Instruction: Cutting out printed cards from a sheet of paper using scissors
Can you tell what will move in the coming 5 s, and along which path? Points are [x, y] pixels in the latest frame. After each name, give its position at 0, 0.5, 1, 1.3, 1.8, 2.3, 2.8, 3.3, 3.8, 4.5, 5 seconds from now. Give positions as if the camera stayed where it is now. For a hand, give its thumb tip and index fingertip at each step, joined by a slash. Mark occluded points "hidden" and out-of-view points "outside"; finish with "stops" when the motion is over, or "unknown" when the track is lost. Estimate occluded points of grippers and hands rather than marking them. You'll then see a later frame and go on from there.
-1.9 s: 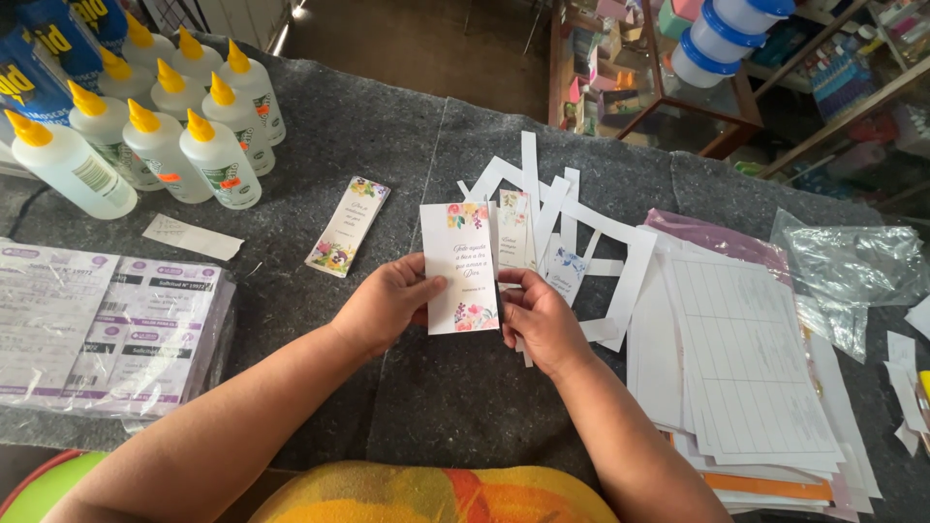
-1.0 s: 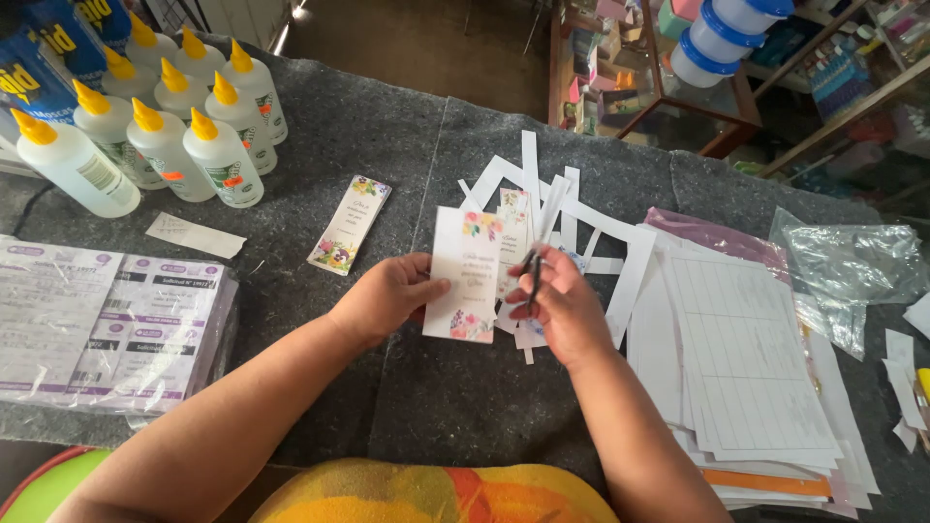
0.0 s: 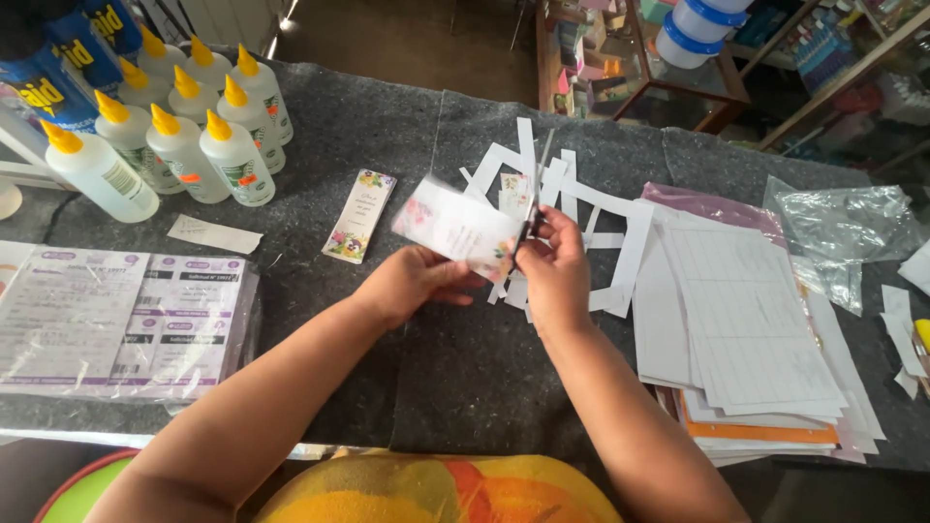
black-handled scissors: [533, 211] [505, 230] [543, 245] [510, 269] stops
pink floral card: [459, 230] [463, 231] [468, 180] [454, 184] stops
left hand: [468, 265]/[474, 259] [444, 232]/[453, 231] [454, 193]/[451, 191] [442, 195]/[439, 194] stops
right hand: [514, 245]/[544, 212] [499, 271]/[524, 231] [530, 266]/[538, 235] [523, 296]/[512, 282] [514, 292]/[505, 280] [513, 293]/[505, 278] [512, 292]/[504, 278] [512, 291]/[503, 276] [511, 291]/[503, 277] [510, 293]/[506, 278] [511, 293]/[511, 278]

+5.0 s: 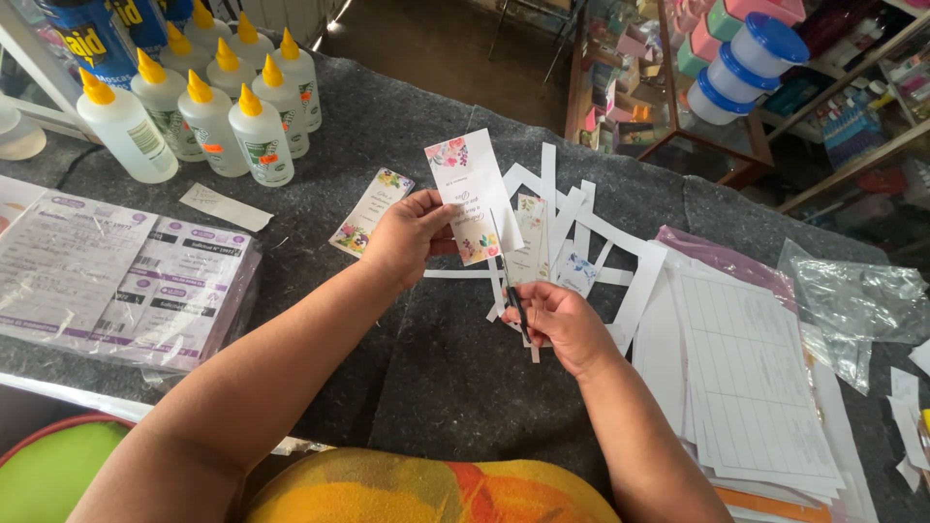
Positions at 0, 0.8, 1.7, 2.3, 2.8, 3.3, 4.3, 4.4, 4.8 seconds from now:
pink floral card: [469, 198] [468, 199] [477, 215] [485, 227] [482, 224] [483, 225] [485, 245] [487, 248] [492, 250]
wide white paper offcut strip: hidden [505, 227] [517, 230] [520, 230] [517, 228] [519, 231] [520, 231] [519, 234] [521, 239]
left hand: [455, 207]/[457, 204] [456, 208]/[458, 205] [469, 222]/[472, 217] [475, 232]/[480, 224] [475, 232]/[479, 224] [474, 232]/[478, 225] [476, 224]/[477, 239] [478, 227]/[477, 244] [481, 236]/[481, 253]

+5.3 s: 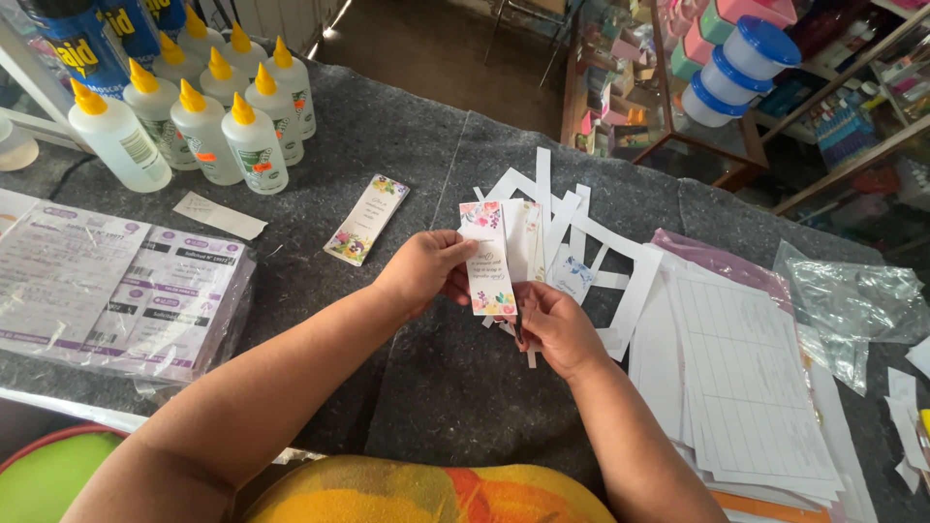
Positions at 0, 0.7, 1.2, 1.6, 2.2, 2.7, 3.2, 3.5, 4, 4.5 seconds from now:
black-handled scissors: [516, 298] [517, 297] [518, 300] [517, 298] [516, 299] [517, 283] [551, 265] [546, 268] stops
pink floral card: [488, 259] [488, 257] [488, 257] [489, 260] [490, 263] [491, 263] [456, 224] [465, 230] [456, 218] [373, 144]
left hand: [478, 243]/[479, 260] [478, 243]/[478, 260] [478, 243]/[479, 260] [479, 244]/[479, 263] [482, 247]/[480, 266] [483, 247]/[482, 264] [450, 205]/[446, 216] [454, 211]/[456, 216] [438, 207]/[445, 205] [349, 138]/[354, 127]
right hand: [508, 314]/[507, 296] [505, 312]/[508, 294] [504, 312]/[509, 294] [508, 311]/[510, 293] [509, 307]/[510, 290] [514, 304]/[515, 285] [536, 287]/[550, 274] [532, 290]/[545, 277] [534, 292]/[545, 276] [541, 293]/[547, 283]

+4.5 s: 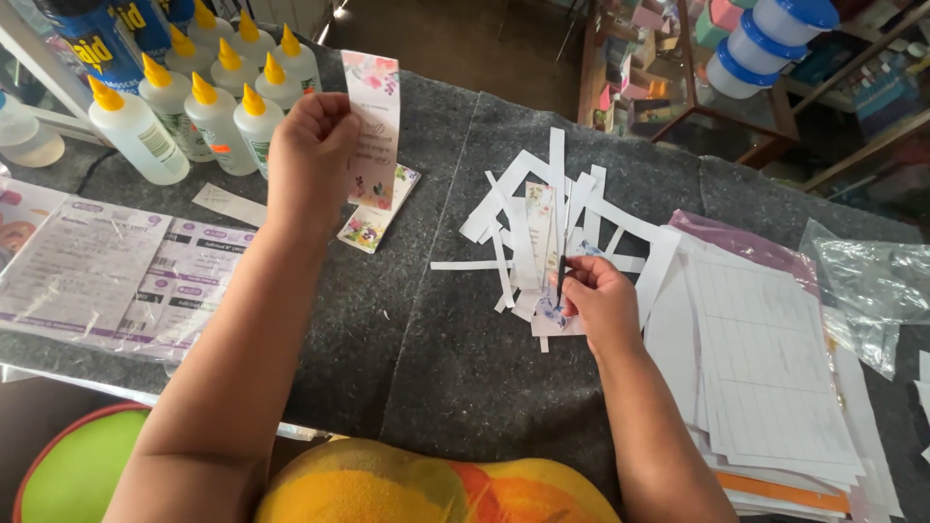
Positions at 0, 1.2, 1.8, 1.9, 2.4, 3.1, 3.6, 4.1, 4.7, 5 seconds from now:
black-handled scissors: [562, 257] [598, 255] [611, 275] [610, 273] [612, 275] stops
pink floral card: [372, 131] [403, 182] stops
cream floral card: [542, 230] [558, 245] [557, 195] [560, 190] [568, 225] [598, 226] [587, 216] [590, 225] [617, 217] [591, 237]
cream floral card: hidden hidden hidden hidden [569, 193] [519, 200] [529, 214] [522, 216] [544, 219] [515, 225]
left hand: [354, 124]/[359, 112] [552, 228]/[547, 194] [537, 179]/[521, 170] [533, 175]/[525, 167] [525, 203]/[528, 181] [511, 186]/[514, 189] [510, 221]/[522, 200] [509, 214]/[514, 212] [504, 215]/[512, 208] [510, 226]/[519, 216]
right hand: [553, 277]/[560, 267] [582, 289]/[593, 279] [608, 315]/[617, 306] [609, 316]/[615, 307] [590, 263]/[597, 246] [624, 256]/[632, 253] [614, 250]/[623, 253] [625, 251]/[633, 247] [647, 245]/[657, 245] [634, 249]/[643, 251]

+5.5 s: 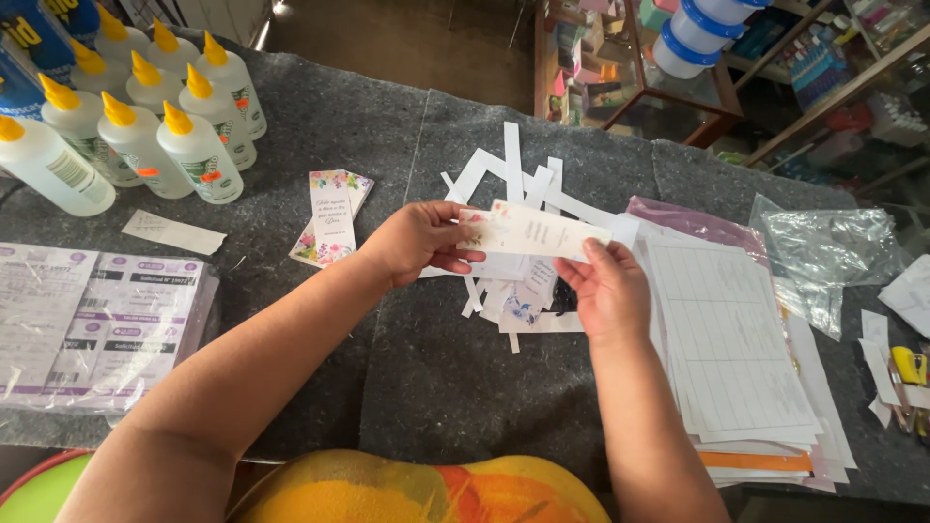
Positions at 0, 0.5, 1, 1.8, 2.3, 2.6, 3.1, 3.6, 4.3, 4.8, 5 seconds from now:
black-handled scissors: [562, 288] [562, 288] [562, 288] [562, 288] [562, 288] [562, 288] [562, 288] [585, 263] [636, 275] [536, 282] [543, 266]
cream floral card: [546, 234] [507, 235] [322, 235] [329, 222] [329, 222] [329, 222] [329, 222] [329, 222] hidden hidden hidden
blue floral card: [532, 289] [532, 289] [532, 289] [536, 280] [539, 265] [477, 246] [347, 221] [345, 222] [356, 206] [360, 195] [386, 193]
left hand: [472, 231]/[481, 217] [447, 218]/[462, 210] [329, 161]/[327, 172] [476, 264]/[483, 244] [532, 262]/[517, 233] [474, 234]/[468, 233] [351, 208]/[307, 183] [456, 292]/[427, 240] [379, 222]/[320, 184] [374, 228]/[323, 192] [390, 223]/[362, 204]
right hand: [587, 239]/[597, 245] [559, 248]/[570, 248] [582, 250]/[587, 242] [542, 288]/[548, 230] [562, 236]/[564, 237] [557, 216]/[558, 189] [619, 270]/[632, 254] [565, 269]/[580, 263] [623, 271]/[621, 258] [531, 293]/[533, 271] [544, 286]/[544, 267]

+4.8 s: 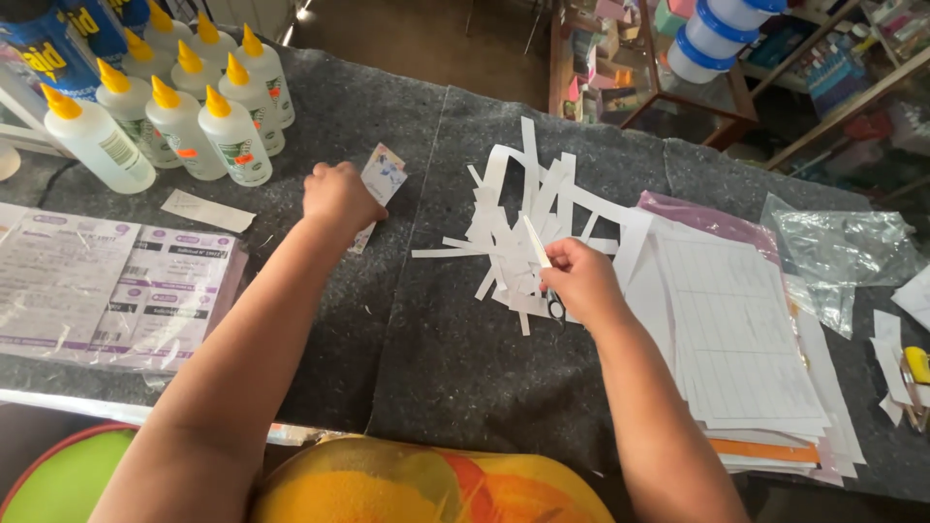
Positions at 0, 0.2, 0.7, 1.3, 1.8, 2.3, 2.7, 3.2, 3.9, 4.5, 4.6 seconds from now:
black-handled scissors: [545, 264] [552, 252] [556, 264] [560, 284] [560, 284] [560, 284] hidden hidden hidden hidden hidden
blue floral card: [378, 185] [403, 182] [460, 229] [461, 234] [466, 229] [470, 229] [461, 235] [467, 246] [475, 246] stops
left hand: [390, 217]/[343, 182] [406, 210]/[380, 192] [472, 249]/[474, 225] [476, 257]/[477, 255] [478, 263]/[479, 250] [476, 266]/[478, 260] [485, 264]/[484, 278] [492, 273]/[488, 282] [489, 276]/[486, 287] [486, 287]/[489, 295] [485, 290]/[488, 298]
right hand: [540, 280]/[543, 259] [553, 275]/[554, 256] [490, 244]/[504, 179] [458, 234]/[490, 175] [434, 227]/[463, 189] [436, 240]/[475, 208] [465, 222]/[481, 168] [488, 224]/[477, 216] [493, 227]/[495, 209] [498, 219]/[501, 183] [492, 228]/[488, 181]

